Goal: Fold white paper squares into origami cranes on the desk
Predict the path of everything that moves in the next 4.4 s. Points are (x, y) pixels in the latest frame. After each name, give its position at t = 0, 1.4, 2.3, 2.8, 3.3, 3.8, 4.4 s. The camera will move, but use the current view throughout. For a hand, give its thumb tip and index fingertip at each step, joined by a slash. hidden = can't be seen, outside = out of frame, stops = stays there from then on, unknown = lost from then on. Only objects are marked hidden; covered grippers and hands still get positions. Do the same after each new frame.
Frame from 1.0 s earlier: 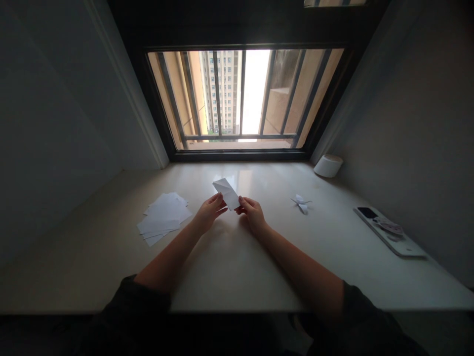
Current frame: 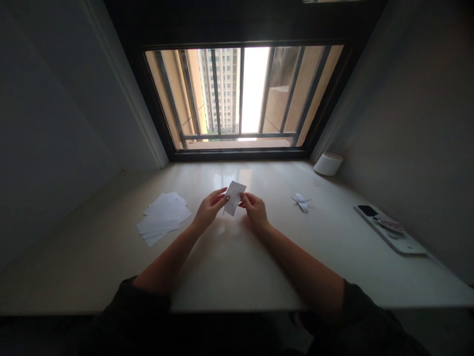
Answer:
folded white paper square: (234, 197) (233, 195) (236, 200) (232, 200) (225, 193) (226, 197) (232, 199)
left hand: (229, 198)/(229, 190) (222, 195)/(215, 183) (224, 197)/(225, 197) (227, 201)/(228, 199) (222, 195)/(222, 194) (222, 199)/(214, 183) (223, 198)/(223, 192)
right hand: (241, 194)/(237, 199) (248, 192)/(245, 195) (247, 191)/(243, 191) (243, 193)/(241, 188) (235, 200)/(238, 189) (236, 199)/(241, 185) (232, 205)/(236, 187)

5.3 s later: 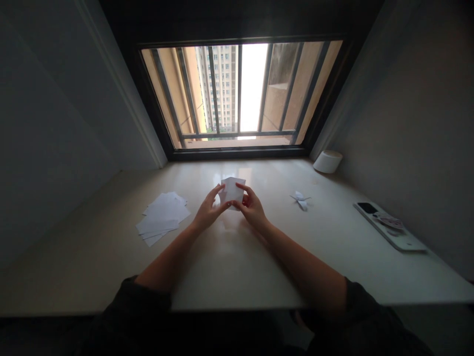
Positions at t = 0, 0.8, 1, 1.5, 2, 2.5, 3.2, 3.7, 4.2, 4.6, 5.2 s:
folded white paper square: (233, 192) (234, 197) (234, 198) (231, 198) (232, 200) (231, 206) (232, 207) (229, 202) (235, 205) stops
left hand: (230, 202)/(226, 186) (233, 206)/(229, 191) (231, 203)/(230, 197) (224, 198)/(225, 198) (227, 200)/(229, 198) (229, 200)/(230, 196) (227, 200)/(229, 198) (224, 196)/(225, 195) (232, 204)/(232, 202) (231, 204)/(230, 195) (232, 205)/(231, 197)
right hand: (232, 202)/(236, 185) (233, 201)/(235, 188) (234, 201)/(234, 189) (235, 199)/(239, 185) (234, 200)/(233, 189) (231, 203)/(229, 193) (231, 203)/(227, 197) (232, 201)/(232, 193) stops

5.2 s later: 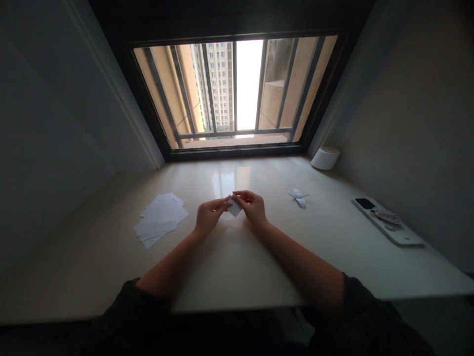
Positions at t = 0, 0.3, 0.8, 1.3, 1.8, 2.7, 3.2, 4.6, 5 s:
left hand: (230, 205)/(229, 197) (231, 205)/(231, 199) (226, 199)/(225, 195) (227, 199)/(226, 196) (228, 199)/(226, 195) (233, 207)/(233, 211) (230, 203)/(232, 206) (235, 208)/(234, 212) (233, 208)/(231, 213)
right hand: (234, 196)/(234, 194) (233, 197)/(233, 194) (234, 197)/(234, 191) (235, 196)/(235, 191) (235, 196)/(236, 191) (234, 197)/(235, 190) (230, 202)/(231, 204) (240, 192)/(239, 200) (238, 193)/(236, 199)

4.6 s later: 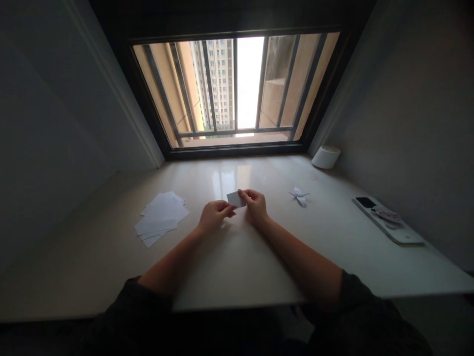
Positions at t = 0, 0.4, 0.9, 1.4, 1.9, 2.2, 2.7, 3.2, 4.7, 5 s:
folded white paper square: (236, 200) (234, 200) (225, 190) (226, 189) (226, 191) (224, 190) (226, 190) (226, 187) (228, 195) (225, 198)
left hand: (235, 207)/(234, 210) (233, 206)/(231, 211) (227, 198)/(230, 205) (228, 197)/(231, 204) (229, 197)/(231, 205) (227, 196)/(229, 203) (228, 199)/(228, 205) (224, 197)/(225, 200) (219, 194)/(219, 199) (217, 193)/(219, 200)
right hand: (240, 191)/(239, 198) (238, 192)/(236, 197) (229, 198)/(230, 201) (231, 197)/(231, 201) (238, 191)/(237, 195) (245, 186)/(242, 190) (231, 196)/(231, 201) (228, 200)/(229, 202) (230, 198)/(229, 200) (227, 202)/(228, 201)

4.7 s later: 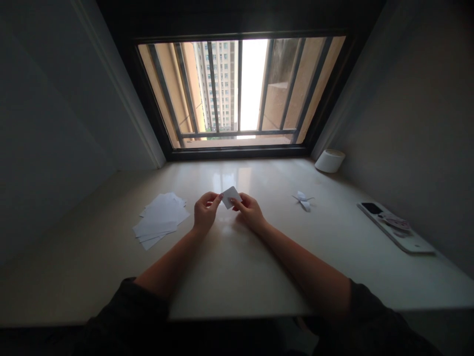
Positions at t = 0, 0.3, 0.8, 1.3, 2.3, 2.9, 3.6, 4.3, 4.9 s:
left hand: (221, 196)/(221, 201) (219, 195)/(221, 202) (227, 200)/(222, 189) (231, 203)/(231, 194) (231, 203)/(229, 196) (226, 200)/(224, 195) (223, 197)/(221, 194) (227, 199)/(220, 188) (227, 199)/(223, 197)
right hand: (232, 200)/(231, 202) (229, 205)/(230, 204) (235, 199)/(242, 192) (233, 201)/(232, 193) (234, 200)/(232, 193) stops

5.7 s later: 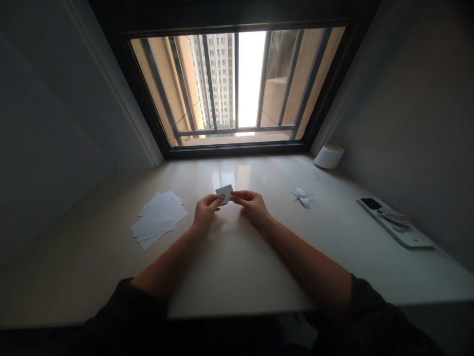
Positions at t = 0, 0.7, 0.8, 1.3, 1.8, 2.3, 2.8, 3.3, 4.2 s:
left hand: (225, 197)/(225, 200) (227, 199)/(228, 202) (227, 199)/(228, 203) (228, 199)/(228, 203) (225, 199)/(226, 204) (222, 201)/(221, 204) (225, 199)/(221, 190) (223, 196)/(225, 191) (229, 200)/(229, 193)
right hand: (233, 200)/(233, 194) (232, 199)/(235, 203) (232, 199)/(235, 203) (236, 195)/(233, 202) (236, 193)/(233, 197) (230, 201)/(231, 194) (231, 201)/(234, 192) (230, 202)/(229, 187) (235, 195)/(236, 201)

